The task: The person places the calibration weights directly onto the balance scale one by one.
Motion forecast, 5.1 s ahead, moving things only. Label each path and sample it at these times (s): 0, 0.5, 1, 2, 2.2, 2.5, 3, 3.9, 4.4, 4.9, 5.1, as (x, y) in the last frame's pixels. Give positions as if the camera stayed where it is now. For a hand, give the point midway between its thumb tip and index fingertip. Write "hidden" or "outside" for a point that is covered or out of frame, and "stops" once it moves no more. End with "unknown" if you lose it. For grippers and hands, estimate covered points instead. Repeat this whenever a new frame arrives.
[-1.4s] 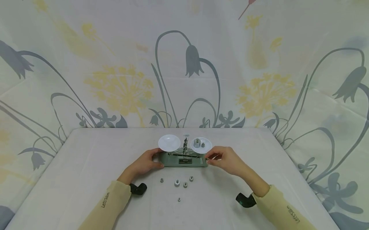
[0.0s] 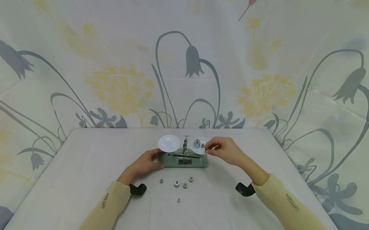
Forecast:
small silver calibration weight: (206, 150) (203, 149) (200, 148) stops
right hand: (207, 150) (205, 148) (202, 148) (201, 150) (201, 150) (202, 149) (203, 148) (199, 164) (195, 174) (192, 179) (191, 180)

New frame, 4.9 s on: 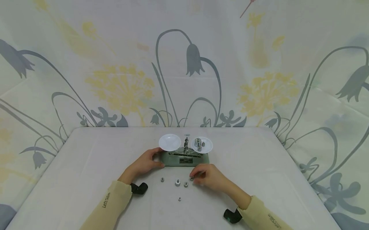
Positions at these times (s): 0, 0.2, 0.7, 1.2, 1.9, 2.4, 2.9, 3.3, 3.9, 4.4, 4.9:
small silver calibration weight: (191, 178) (191, 178) (192, 178) (192, 179) (191, 178) (193, 177) (198, 172) (202, 170) (206, 167) (212, 159) (214, 147)
right hand: (193, 179) (192, 179) (193, 180) (193, 180) (193, 179) (195, 177) (199, 172) (203, 170) (207, 166) (214, 158) (216, 147)

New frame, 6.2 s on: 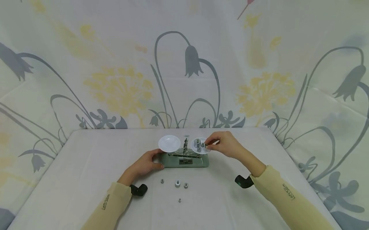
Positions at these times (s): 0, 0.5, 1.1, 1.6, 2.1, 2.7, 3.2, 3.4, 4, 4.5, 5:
right hand: (208, 146) (207, 148) (206, 149) (205, 149) (206, 148) (211, 144) (218, 145) (220, 147) (217, 154) (210, 157) (207, 158)

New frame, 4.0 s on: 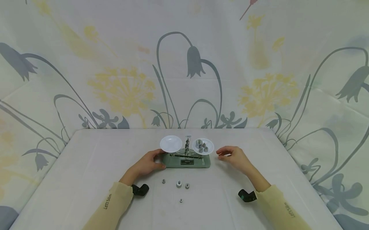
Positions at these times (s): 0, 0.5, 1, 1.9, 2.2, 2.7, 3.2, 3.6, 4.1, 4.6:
left hand: (169, 158) (169, 158) (169, 158) (165, 158) (164, 162) (167, 173) (168, 180) stops
right hand: (219, 155) (212, 157) (208, 158) (209, 160) (208, 158) stops

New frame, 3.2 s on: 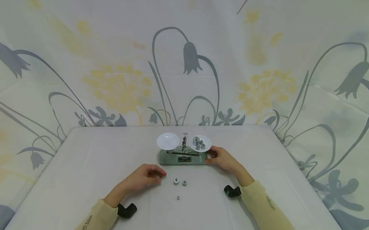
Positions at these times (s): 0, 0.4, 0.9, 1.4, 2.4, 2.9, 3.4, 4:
tiny silver calibration weight: (161, 178) (160, 178) (161, 177) (161, 177) (161, 177) (162, 174) (159, 166) (156, 156)
left hand: (165, 177) (164, 178) (164, 178) (165, 178) (165, 178) (165, 174) (162, 165) (159, 156)

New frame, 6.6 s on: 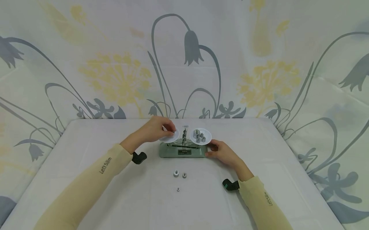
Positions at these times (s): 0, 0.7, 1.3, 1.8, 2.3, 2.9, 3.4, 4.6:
left hand: (176, 133) (177, 134) (172, 134) (165, 141) (169, 155) (175, 169) (177, 174) (180, 175)

